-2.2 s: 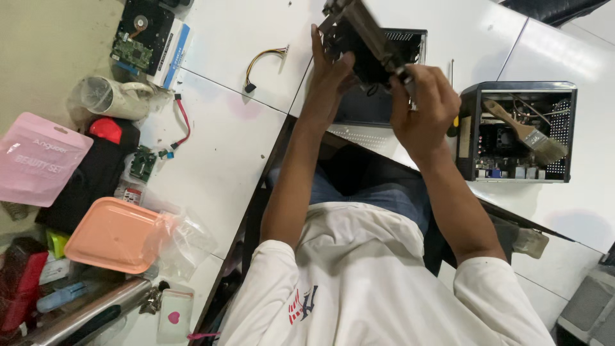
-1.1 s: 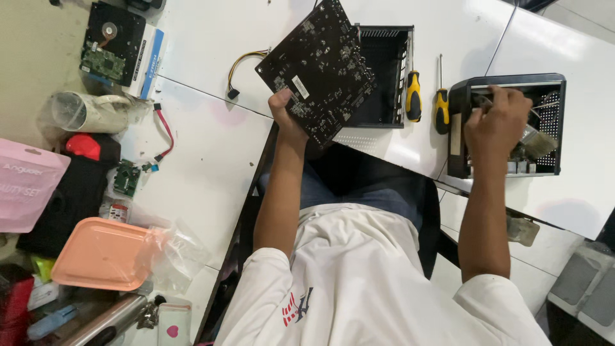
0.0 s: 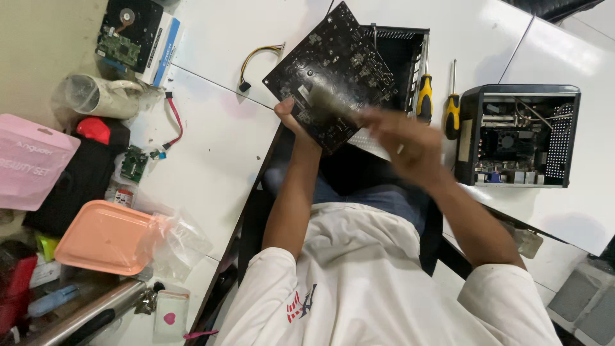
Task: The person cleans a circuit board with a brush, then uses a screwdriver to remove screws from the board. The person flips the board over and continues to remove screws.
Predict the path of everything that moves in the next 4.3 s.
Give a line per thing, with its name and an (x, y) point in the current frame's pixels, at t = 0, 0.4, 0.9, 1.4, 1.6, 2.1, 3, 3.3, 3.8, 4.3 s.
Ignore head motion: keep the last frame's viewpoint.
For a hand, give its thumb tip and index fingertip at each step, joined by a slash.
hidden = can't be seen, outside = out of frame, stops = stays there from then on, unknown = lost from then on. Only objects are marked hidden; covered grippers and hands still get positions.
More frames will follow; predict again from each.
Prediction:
black motherboard: (332, 78) (330, 88) (337, 99) (339, 95) (320, 95) (334, 83) (351, 81) (350, 81) (344, 83) (349, 83)
wooden-handled paintbrush: (357, 115) (433, 59) (427, 145) (363, 166) (369, 177) (376, 124) (353, 113) (353, 107) (423, 100) (428, 73)
left hand: (303, 106)/(313, 92) (301, 110)/(317, 90) (303, 114)/(325, 81) (318, 116)/(331, 104) (273, 99)/(305, 92) (292, 87)/(330, 64) (309, 72)/(347, 65) (310, 72)/(324, 102) (313, 71)/(341, 52) (322, 59)/(354, 42)
right hand: (371, 127)/(369, 128) (447, 63)/(444, 59) (484, 141)/(464, 152) (366, 158)/(331, 123) (362, 174)/(335, 143) (379, 131)/(376, 125) (369, 98)/(370, 107) (374, 96)/(369, 104) (434, 80)/(432, 94) (440, 48)/(435, 67)

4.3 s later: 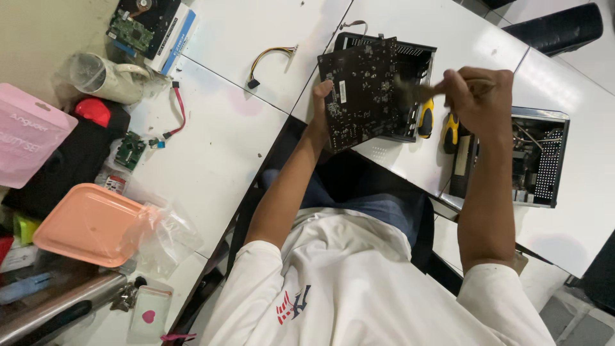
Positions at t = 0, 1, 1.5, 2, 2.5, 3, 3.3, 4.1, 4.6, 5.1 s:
wooden-handled paintbrush: (434, 91) (441, 66) (413, 103) (415, 95) (413, 99) (425, 121) (419, 112) (416, 136) (421, 124) (358, 172)
left hand: (337, 67)/(367, 55) (287, 101)/(319, 92) (286, 106)/(319, 98) (337, 83)/(373, 77) (332, 90)/(368, 84) (333, 87)/(369, 81) (328, 89)/(355, 76) (329, 89)/(366, 82) (330, 86)/(368, 80) (338, 89)/(378, 84)
right hand: (446, 70)/(440, 87) (472, 53)/(446, 65) (413, 71)/(416, 95) (419, 52)/(417, 81) (439, 63)/(426, 86) (430, 97)/(424, 115) (433, 91)/(420, 113) (416, 112)/(420, 143) (434, 103)/(424, 122) (371, 163)/(362, 179)

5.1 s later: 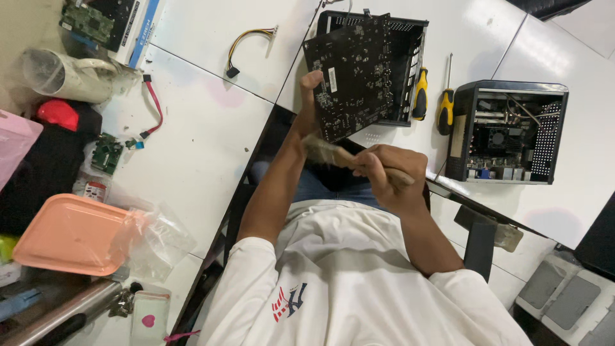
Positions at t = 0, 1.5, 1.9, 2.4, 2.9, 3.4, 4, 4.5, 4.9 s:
black motherboard: (349, 77) (346, 78) (346, 76) (345, 82) (348, 82) (334, 74) (360, 74) (386, 67) (400, 66)
wooden-handled paintbrush: (352, 161) (364, 123) (378, 108) (392, 63) (470, 49) (510, 80) (523, 134) (363, 143) (388, 151)
left hand: (325, 70)/(368, 61) (313, 81)/(341, 68) (315, 79)/(346, 70) (316, 78)/(345, 69) (297, 71)/(337, 63) (287, 66)/(308, 48) (341, 48)/(361, 25) (373, 57)/(380, 26) (341, 30)/outside
right hand: (366, 151)/(357, 168) (391, 114)/(373, 122) (385, 115)/(372, 127) (397, 71)/(389, 86) (501, 42)/(474, 51) (516, 94)/(514, 87) (563, 144)/(539, 153) (374, 124)/(390, 132) (434, 97)/(439, 104)

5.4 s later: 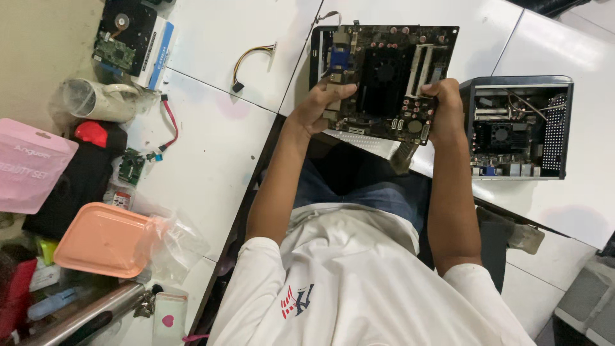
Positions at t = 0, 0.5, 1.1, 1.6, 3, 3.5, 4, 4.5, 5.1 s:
black motherboard: (386, 81) (358, 59) (358, 59) (367, 68) stops
wooden-handled paintbrush: (406, 151) (446, 105) (453, 101) (367, 120) (415, 117) (455, 69) (444, 82) (454, 84) (426, 113)
left hand: (348, 83)/(347, 74) (338, 83)/(333, 80) (328, 73)/(335, 70) (336, 76)/(337, 89) (331, 87)/(325, 84) (329, 87)/(323, 84) (339, 85)/(336, 93) (338, 86)/(336, 94) (338, 84)/(338, 89)
right hand: (427, 86)/(426, 93) (488, 95)/(474, 84) (486, 112)/(471, 108) (367, 115)/(371, 126) (414, 108)/(415, 118) (486, 69)/(464, 67) (458, 64)/(450, 80) (473, 65)/(459, 80) (437, 121)/(431, 122)

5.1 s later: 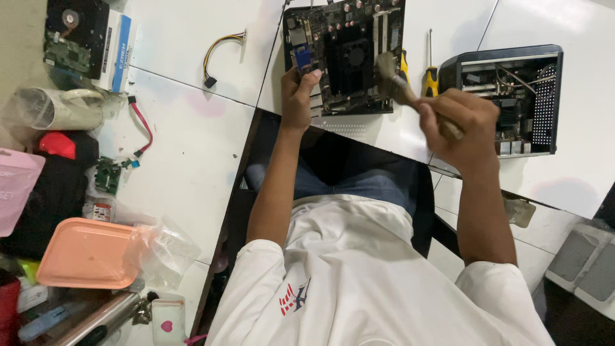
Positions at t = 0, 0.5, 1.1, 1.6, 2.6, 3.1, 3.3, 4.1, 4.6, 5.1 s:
wooden-handled paintbrush: (411, 98) (417, 97) (437, 83) (350, 133) (400, 111) (381, 131) (396, 143) (395, 132) (362, 109) (428, 123)
right hand: (424, 106)/(417, 107) (434, 101)/(425, 104) (455, 86)/(443, 86) (354, 137)/(360, 151) (424, 117)/(409, 115) (407, 129)/(390, 134) (429, 127)/(406, 142) (333, 111)/(346, 114) (337, 103)/(350, 111) (431, 69)/(422, 76)

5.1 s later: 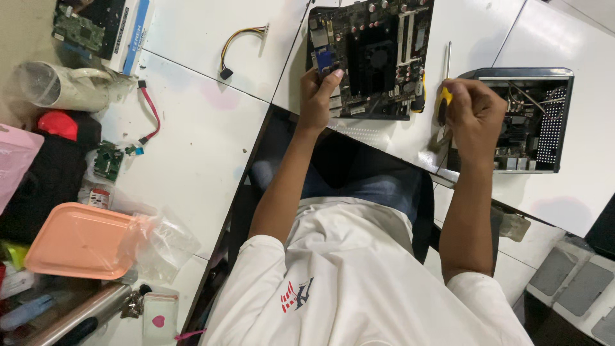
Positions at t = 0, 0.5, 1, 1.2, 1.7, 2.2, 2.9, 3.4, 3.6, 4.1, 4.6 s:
wooden-handled paintbrush: (445, 135) (470, 137) (388, 74) (404, 54) (437, 56) (510, 60) (447, 99) (428, 120) (441, 122) (450, 129) (457, 122)
left hand: (339, 72)/(339, 77) (341, 72)/(346, 76) (336, 77)/(346, 76) (338, 81)/(339, 85) (337, 81)/(332, 91) (331, 85)/(324, 93) (329, 83)/(322, 93) (328, 79)/(331, 78) (326, 80)/(324, 83) (324, 81)/(320, 85) (326, 82)/(326, 82)
right hand: (454, 82)/(443, 88) (505, 123)/(481, 118) (399, 72)/(391, 72) (420, 77)/(415, 61) (479, 70)/(455, 64) (545, 73)/(520, 70) (473, 97)/(460, 100) (447, 118)/(436, 127) (465, 121)/(450, 125) (484, 118)/(463, 130) (501, 116)/(474, 121)

